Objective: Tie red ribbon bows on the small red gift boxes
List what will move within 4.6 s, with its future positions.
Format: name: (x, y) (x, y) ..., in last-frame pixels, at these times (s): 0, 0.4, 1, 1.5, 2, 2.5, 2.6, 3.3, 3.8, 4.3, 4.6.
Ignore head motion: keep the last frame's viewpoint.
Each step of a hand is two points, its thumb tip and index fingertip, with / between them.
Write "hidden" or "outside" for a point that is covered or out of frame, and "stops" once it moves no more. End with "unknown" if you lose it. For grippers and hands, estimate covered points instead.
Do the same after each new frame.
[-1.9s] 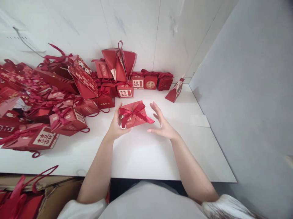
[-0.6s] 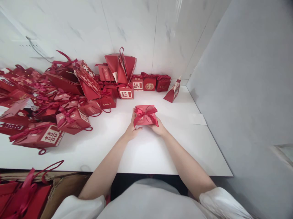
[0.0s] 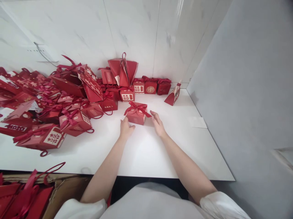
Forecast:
small red gift box with ribbon bow: (137, 114) (142, 115) (143, 110) (150, 107) (142, 109) (141, 108) (142, 108) (143, 111) (140, 106) (138, 108) (144, 108)
left hand: (133, 125)/(131, 116) (139, 125)/(136, 115) (134, 112)/(138, 114) (139, 118)/(139, 111) (137, 115)/(138, 109) (135, 114)/(138, 109) (136, 113)/(138, 108) (134, 113)/(144, 111) (129, 110)/(145, 112) (127, 111)/(144, 114) (134, 112)/(147, 114)
right hand: (151, 117)/(150, 112) (145, 123)/(146, 111) (150, 115)/(151, 107) (158, 113)/(154, 109) (149, 119)/(152, 107) (151, 116)/(149, 109) (150, 116)/(152, 108) (148, 119)/(153, 106) (156, 116)/(159, 106) (150, 118)/(157, 107) (145, 120)/(157, 105)

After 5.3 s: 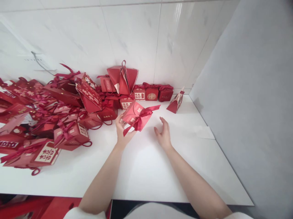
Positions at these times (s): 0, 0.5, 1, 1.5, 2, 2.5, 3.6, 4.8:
small red gift box with ribbon bow: (136, 117) (145, 120) (145, 128) (139, 117) (145, 118) (141, 126) (144, 126) (144, 128)
left hand: (139, 130)/(123, 114) (144, 135)/(134, 117) (138, 138)/(137, 120) (141, 128)/(125, 117) (148, 134)/(139, 125) (122, 121)/(122, 124) (143, 132)/(143, 123) (139, 130)/(144, 123)
right hand: (156, 128)/(160, 117) (145, 139)/(158, 116) (150, 139)/(153, 118) (147, 138)/(147, 125) (148, 131)/(152, 118) (152, 132)/(154, 120) (157, 137)/(154, 137) (145, 140)/(141, 143)

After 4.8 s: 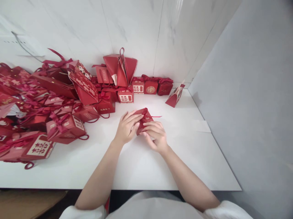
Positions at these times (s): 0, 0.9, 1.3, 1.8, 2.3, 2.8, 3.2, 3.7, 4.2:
left hand: (138, 123)/(143, 116) (141, 126)/(145, 118) (140, 126)/(144, 118) (140, 125)/(144, 120) (135, 120)/(136, 112) (145, 129)/(149, 121) (144, 128)/(147, 120) (141, 125)/(140, 113) (136, 120)/(134, 123)
right hand: (145, 133)/(141, 135) (159, 121)/(158, 113) (154, 124)/(156, 124) (151, 134)/(152, 136) (159, 117)/(157, 113) (151, 122)/(150, 113) (153, 121)/(150, 113) (165, 114)/(158, 118) (158, 119)/(156, 122)

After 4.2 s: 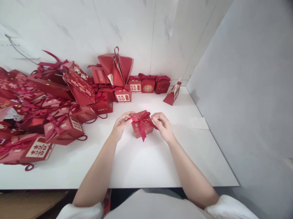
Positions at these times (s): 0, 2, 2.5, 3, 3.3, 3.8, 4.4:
small red gift box with ribbon bow: (142, 123) (142, 134) stops
left hand: (132, 120)/(131, 123) (144, 133)/(143, 124) (142, 132)/(143, 123) (135, 124)/(130, 130) (135, 124)/(128, 132) (142, 130)/(142, 122) (143, 130)/(141, 128)
right hand: (154, 118)/(152, 121) (151, 116)/(150, 129) (154, 116)/(148, 119) (149, 122)/(147, 119) (147, 128)/(145, 120) (154, 128)/(159, 136) (156, 140)/(153, 142)

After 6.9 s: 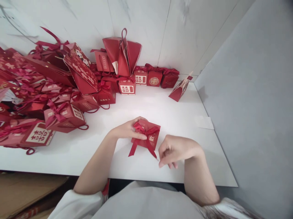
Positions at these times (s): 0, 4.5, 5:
small red gift box with ribbon bow: (146, 134) (20, 197) (20, 197)
right hand: (162, 168)/(169, 167) (88, 165)/(72, 161) (156, 101)/(155, 96)

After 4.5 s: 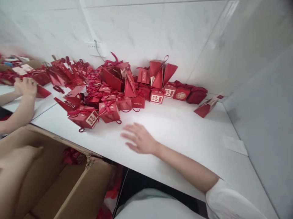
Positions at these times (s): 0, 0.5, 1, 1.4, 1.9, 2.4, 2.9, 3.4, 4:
red gift box with bow and loop handle: (109, 111) (109, 111) (115, 113) (137, 114) (171, 133) (172, 134) stops
right hand: (126, 145)/(119, 136) (188, 108)/(187, 104) (229, 102)/(219, 103) (216, 108)/(210, 110) (207, 118)/(200, 119) (180, 126)/(187, 133) (179, 123)/(181, 126) (182, 144)/(174, 118) (179, 143)/(169, 117)

